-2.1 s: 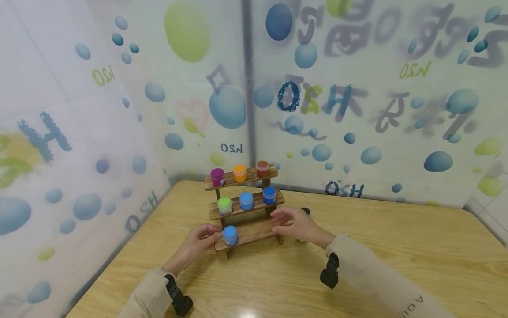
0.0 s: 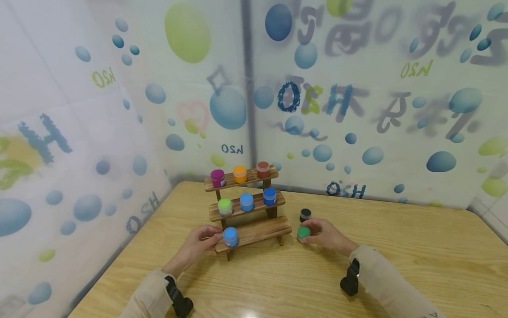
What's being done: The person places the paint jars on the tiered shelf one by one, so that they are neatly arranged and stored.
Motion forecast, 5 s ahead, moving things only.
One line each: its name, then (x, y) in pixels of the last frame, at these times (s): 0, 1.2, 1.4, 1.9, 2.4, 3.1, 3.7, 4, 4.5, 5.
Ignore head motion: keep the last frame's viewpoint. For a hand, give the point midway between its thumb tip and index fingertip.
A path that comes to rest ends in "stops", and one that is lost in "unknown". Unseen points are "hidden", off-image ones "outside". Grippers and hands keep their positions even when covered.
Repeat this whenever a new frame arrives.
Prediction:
paint jar with dark green lid: (304, 234) (297, 229) (291, 231) (272, 234) (259, 232) (254, 230) stops
right hand: (297, 232) (290, 228) (284, 230) (265, 232) (252, 230) (247, 229) (248, 231) (248, 231) (247, 231) (252, 229)

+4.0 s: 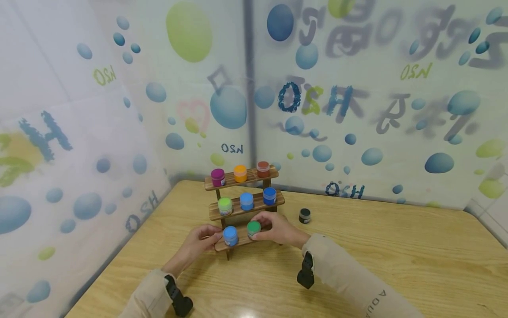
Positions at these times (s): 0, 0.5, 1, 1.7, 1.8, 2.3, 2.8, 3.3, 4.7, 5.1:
right hand: (248, 230) (247, 230) (252, 229) (284, 222) (288, 219) (299, 209) (302, 207) (298, 211) (299, 217) (298, 216)

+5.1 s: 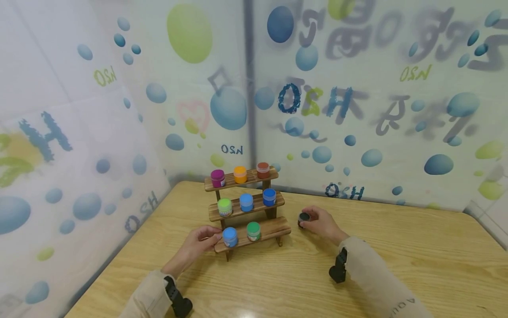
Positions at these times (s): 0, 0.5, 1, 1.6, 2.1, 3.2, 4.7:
black paint jar: (304, 220) (298, 216) (288, 220) (278, 224) stops
right hand: (297, 217) (292, 213) (280, 217) (271, 222) (269, 224) (269, 224) (307, 224)

